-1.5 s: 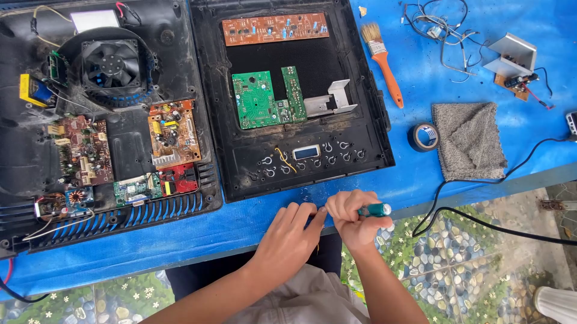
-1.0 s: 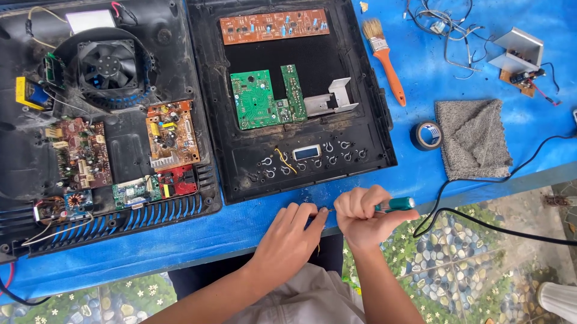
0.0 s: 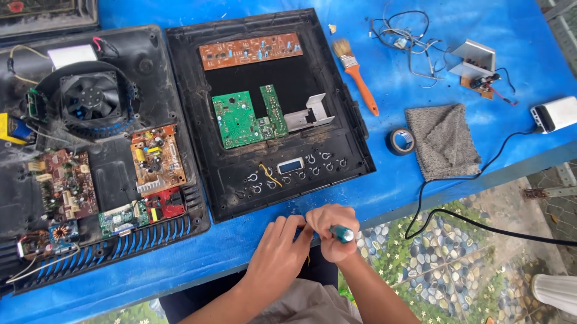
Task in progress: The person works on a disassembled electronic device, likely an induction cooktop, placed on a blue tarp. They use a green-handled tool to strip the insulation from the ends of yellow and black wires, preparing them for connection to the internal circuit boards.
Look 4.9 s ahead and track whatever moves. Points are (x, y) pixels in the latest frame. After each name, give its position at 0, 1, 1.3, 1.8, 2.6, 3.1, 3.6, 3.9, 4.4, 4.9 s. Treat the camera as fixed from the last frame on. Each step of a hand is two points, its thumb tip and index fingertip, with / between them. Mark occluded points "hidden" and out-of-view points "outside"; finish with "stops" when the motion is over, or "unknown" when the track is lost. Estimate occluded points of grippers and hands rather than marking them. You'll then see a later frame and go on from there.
green-handled screwdriver: (340, 233) (374, 215) (368, 216) (360, 223) (336, 233) (339, 226) (352, 229) (357, 227) (385, 215) (369, 212)
left hand: (302, 232)/(305, 232) (301, 233)/(311, 220) (303, 234)/(310, 220) (300, 233)/(310, 218) (307, 235)/(305, 237) (312, 233)/(305, 237) (312, 233)/(313, 225) (313, 235)/(312, 228) (303, 236)/(314, 221) (303, 236)/(315, 220)
right hand: (350, 247)/(329, 237) (393, 226)/(353, 226) (387, 227)/(348, 226) (378, 233)/(341, 230) (346, 240)/(326, 240) (344, 235)/(328, 235) (365, 238)/(335, 235) (371, 235)/(339, 233) (405, 225)/(359, 225) (388, 222)/(349, 224)

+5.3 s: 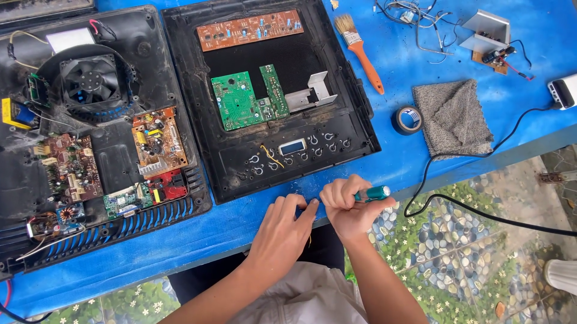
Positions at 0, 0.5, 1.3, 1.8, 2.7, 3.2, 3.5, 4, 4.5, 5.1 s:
green-handled screwdriver: (371, 193) (342, 209) (342, 207) (345, 205) (329, 214) (312, 222) (304, 225) (301, 228) (297, 224) (292, 225)
left hand: (304, 216)/(315, 200) (309, 217)/(314, 212) (298, 212)/(298, 216) (308, 219)/(300, 216) (304, 219)/(301, 224) (313, 211)/(298, 223) (308, 212)/(295, 226) (303, 219)/(293, 230) (298, 211)/(293, 230) (291, 221)/(294, 237)
right hand: (390, 203)/(350, 205) (355, 219)/(333, 219) (353, 218)/(330, 216) (356, 213)/(331, 216) (326, 221)/(322, 218) (316, 228)/(316, 223) (304, 231)/(309, 222) (297, 231)/(305, 224) (285, 212)/(305, 221) (286, 222)/(302, 222)

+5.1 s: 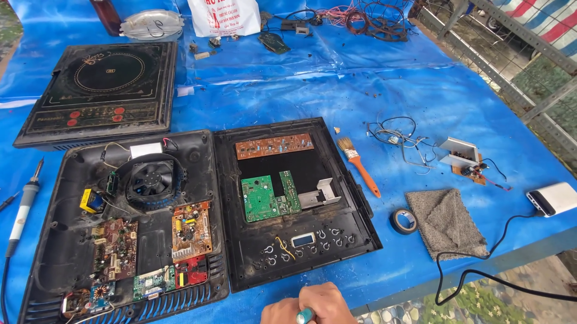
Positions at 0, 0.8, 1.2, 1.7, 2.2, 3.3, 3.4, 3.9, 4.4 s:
green-handled screwdriver: (305, 316) (301, 312) (306, 311) (353, 254) (357, 254) (346, 259) (348, 257) (353, 273) (344, 280)
short yellow wire: hidden hidden hidden (319, 254) (317, 286) (325, 297) (328, 296) (328, 291) (328, 280)
left hand: (305, 308)/outside (291, 300)/(316, 319) (313, 306)/(302, 321) (297, 265)/(287, 286) (298, 271)/(287, 286) (298, 261)/(302, 259) (295, 260)/(303, 256) (301, 269)/(298, 271) (299, 266)/(298, 265)
right hand: (300, 311)/(314, 314) (290, 304)/(314, 314) outside/(315, 315) (324, 257)/(311, 237) (322, 254)/(315, 260) (310, 257)/(306, 264) (312, 257)/(304, 266) (308, 273)/(318, 271) (307, 272)/(311, 271)

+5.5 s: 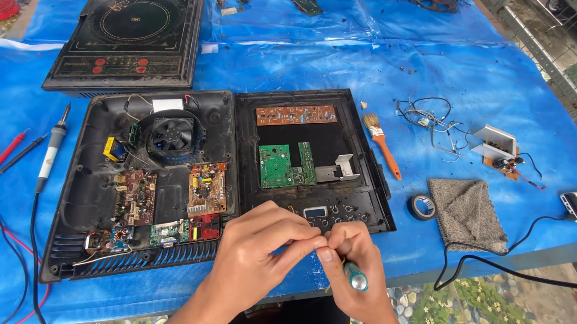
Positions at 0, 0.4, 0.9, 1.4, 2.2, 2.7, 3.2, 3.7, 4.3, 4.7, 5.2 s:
green-handled screwdriver: (354, 274) (367, 276) (370, 264) (365, 278) (368, 284) (364, 280) (384, 251) (389, 250) (364, 263) (357, 251) (381, 182)
short yellow wire: (343, 261) (342, 283) (348, 271) (347, 274) (347, 280) (346, 278) (346, 281) (345, 271) (345, 256) (342, 249) (343, 221)
left hand: (325, 242)/(314, 237) (326, 253)/(318, 250) (327, 247)/(321, 245) (327, 255)/(321, 248) (330, 266)/(323, 261) (328, 263)/(323, 258) (288, 233)/(279, 259) (281, 224)/(286, 246) (305, 241)/(307, 249) (302, 237)/(303, 238) (313, 174)/(302, 175)
right hand: (324, 248)/(329, 247) (327, 259)/(330, 260) (326, 254)/(335, 255) (329, 255)/(331, 258) (331, 265)/(335, 263) (326, 260)/(333, 261) (346, 240)/(350, 248) (360, 232)/(357, 256) (310, 243)/(320, 244) (311, 239)/(319, 240) (330, 175)/(338, 177)

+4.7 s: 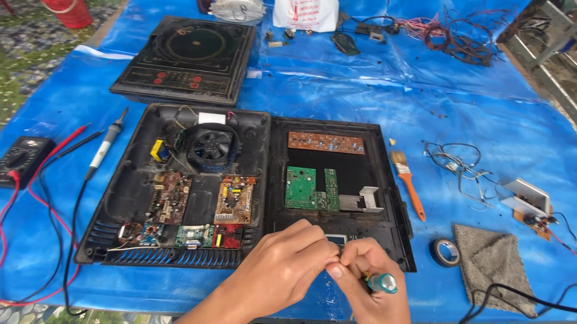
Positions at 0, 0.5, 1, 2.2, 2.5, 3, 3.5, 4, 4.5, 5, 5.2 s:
green-handled screwdriver: (379, 283) (413, 214) (388, 194) (397, 192) (387, 193) (394, 159) (390, 173) (385, 168) (381, 168) (383, 184) (378, 179)
short yellow wire: (365, 276) (374, 245) (367, 184) (366, 175) (361, 173) (370, 158) (366, 157) (363, 154) (360, 156) (358, 167) (355, 164)
left hand: (330, 256)/(330, 258) (354, 195)/(342, 196) (332, 161)/(319, 160) (320, 151)/(307, 153) (318, 147)/(304, 150) (318, 139)/(321, 144) (318, 143)/(327, 148) (319, 140)/(325, 142) (319, 142)/(322, 137) (324, 152)/(321, 147) (321, 153)/(320, 145)
right hand: (333, 262)/(341, 265) (363, 201)/(370, 205) (342, 175)/(351, 182) (344, 185)/(348, 178) (340, 173)/(347, 167) (346, 154)/(350, 155) (333, 165)/(337, 164) (326, 163)/(335, 159) (327, 163)/(336, 162) (332, 175)/(341, 176) (330, 172)/(338, 174)

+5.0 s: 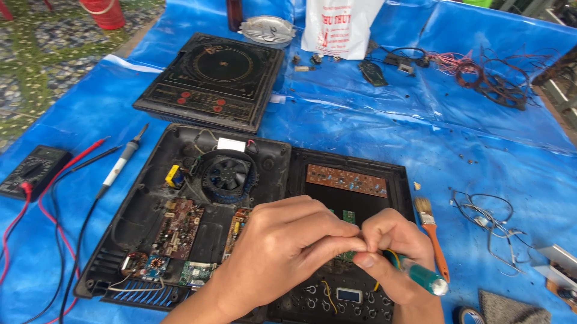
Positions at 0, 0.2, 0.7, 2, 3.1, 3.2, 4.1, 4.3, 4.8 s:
green-handled screwdriver: (420, 274) (414, 266) (408, 264) (404, 316) (390, 310) (390, 308) (401, 309) (399, 311) (402, 304)
short yellow wire: (395, 257) (391, 253) (387, 252) (400, 286) (390, 284) (391, 282) (399, 288) (398, 286) (400, 271)
left hand: (361, 246)/(356, 236) (356, 245)/(356, 234) (359, 240)/(351, 233) (361, 252)/(322, 257) (363, 251)/(333, 258) (364, 249)/(334, 257) (371, 256)/(342, 272) (371, 255)/(343, 273) (376, 248)/(357, 275)
right hand: (360, 251)/(369, 250) (358, 248)/(366, 247) (356, 243)/(364, 241) (364, 250)/(358, 237) (362, 246)/(358, 242) (364, 245)/(359, 241) (367, 251)/(366, 247) (367, 252)/(366, 242) (372, 243)/(369, 236)

